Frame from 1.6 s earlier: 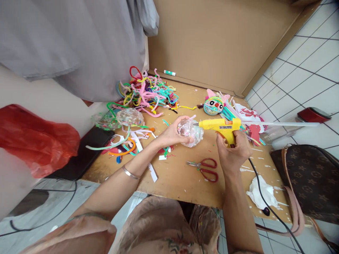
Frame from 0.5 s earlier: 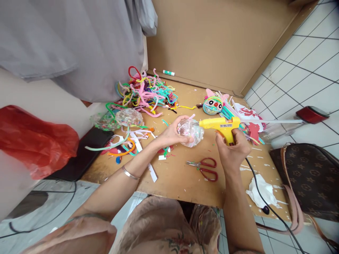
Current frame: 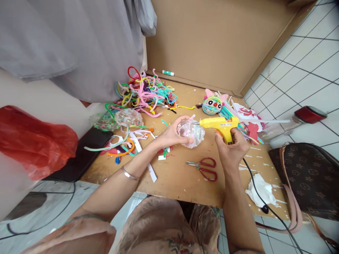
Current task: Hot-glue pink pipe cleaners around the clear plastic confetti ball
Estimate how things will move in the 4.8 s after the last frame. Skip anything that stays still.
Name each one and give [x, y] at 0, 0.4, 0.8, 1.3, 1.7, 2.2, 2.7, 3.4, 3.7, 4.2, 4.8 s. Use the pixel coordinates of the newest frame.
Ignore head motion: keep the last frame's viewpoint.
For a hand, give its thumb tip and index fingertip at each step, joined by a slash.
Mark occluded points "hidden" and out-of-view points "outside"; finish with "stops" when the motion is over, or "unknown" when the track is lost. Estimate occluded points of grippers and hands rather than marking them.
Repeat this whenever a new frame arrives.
clear plastic confetti ball with pink pipe cleaner: [191, 133] [191, 132] [192, 133] [191, 131] [192, 134] [191, 131] [191, 132] [191, 131] [192, 135] [195, 141] [195, 141]
yellow hot glue gun: [222, 125] [222, 125] [222, 125] [222, 125] [222, 124] [222, 124] [222, 125] [224, 125] [214, 135] [221, 137] [221, 137]
left hand: [193, 141]/[191, 120] [194, 141]/[190, 119] [194, 142]/[192, 121] [193, 140]/[190, 119] [195, 144]/[193, 121] [193, 141]/[191, 120] [193, 142]/[190, 120] [193, 141]/[190, 119] [194, 145]/[192, 122] [196, 153]/[197, 130] [197, 152]/[197, 130]
right hand: [218, 133]/[224, 134] [217, 133]/[224, 133] [217, 133]/[223, 134] [217, 133]/[224, 135] [217, 133]/[224, 136] [217, 133]/[223, 135] [217, 133]/[224, 135] [218, 132]/[224, 135] [211, 139]/[218, 140] [209, 137]/[204, 131] [206, 138]/[202, 139]

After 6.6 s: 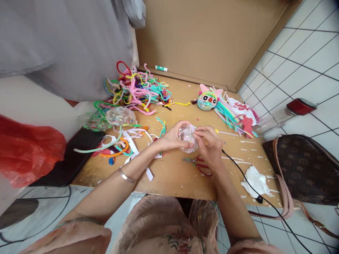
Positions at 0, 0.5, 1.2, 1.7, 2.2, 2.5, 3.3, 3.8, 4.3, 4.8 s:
clear plastic confetti ball with pink pipe cleaner: [188, 137] [188, 136] [188, 138] [189, 138] [188, 137] [188, 137] [186, 130] stops
yellow hot glue gun: [216, 132] [216, 132] [216, 132] [216, 132] [216, 132] [216, 132] [209, 132] [213, 129] [218, 125] [214, 125]
left hand: [192, 146]/[190, 126] [192, 146]/[191, 122] [193, 148]/[195, 129] [192, 149]/[195, 128] [192, 147]/[194, 128] [192, 146]/[193, 128] [189, 135]/[184, 119] [188, 136]/[185, 119] stops
right hand: [196, 135]/[192, 136] [196, 135]/[192, 135] [196, 135]/[192, 135] [196, 134]/[191, 134] [198, 134]/[190, 131] [199, 134]/[190, 130] [204, 134]/[215, 135] [213, 134]/[220, 133] [212, 129]/[218, 127] [212, 130]/[216, 129]

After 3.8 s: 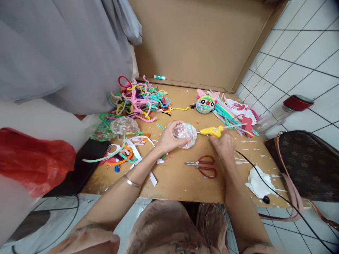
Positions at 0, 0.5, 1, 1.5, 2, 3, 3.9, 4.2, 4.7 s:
right hand: [213, 136]/[221, 135] [211, 131]/[217, 129] [211, 132]/[215, 131] [211, 132]/[215, 130] [211, 132]/[215, 132] [211, 133]/[214, 132] [212, 133]/[216, 134] stops

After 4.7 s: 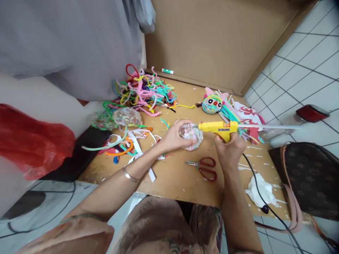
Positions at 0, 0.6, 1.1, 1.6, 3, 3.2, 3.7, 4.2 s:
yellow hot glue gun: [220, 128] [220, 128] [221, 129] [221, 128] [214, 136] [211, 136] stops
right hand: [218, 136]/[222, 138] [218, 136]/[222, 138] [218, 136]/[222, 139] [218, 136]/[222, 138] [215, 137]/[223, 136] [215, 133]/[208, 127] [205, 136]/[196, 132] [204, 136]/[197, 134]

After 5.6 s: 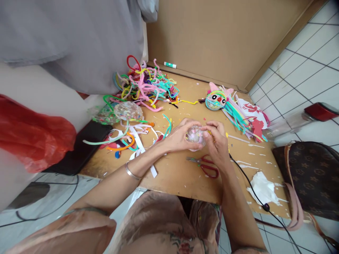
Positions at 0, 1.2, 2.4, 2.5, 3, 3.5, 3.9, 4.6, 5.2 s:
clear plastic confetti ball with pink pipe cleaner: [194, 137] [192, 130] stops
yellow hot glue gun: [217, 134] [218, 134] [224, 124] stops
left hand: [201, 147]/[200, 127] [196, 138]/[193, 120] [198, 140]/[194, 121] stops
right hand: [205, 133]/[200, 130] [214, 137]/[224, 139] [221, 130]/[226, 130] [221, 130]/[226, 130] [222, 131]/[224, 132] [223, 131]/[225, 133] [224, 132]/[226, 135] stops

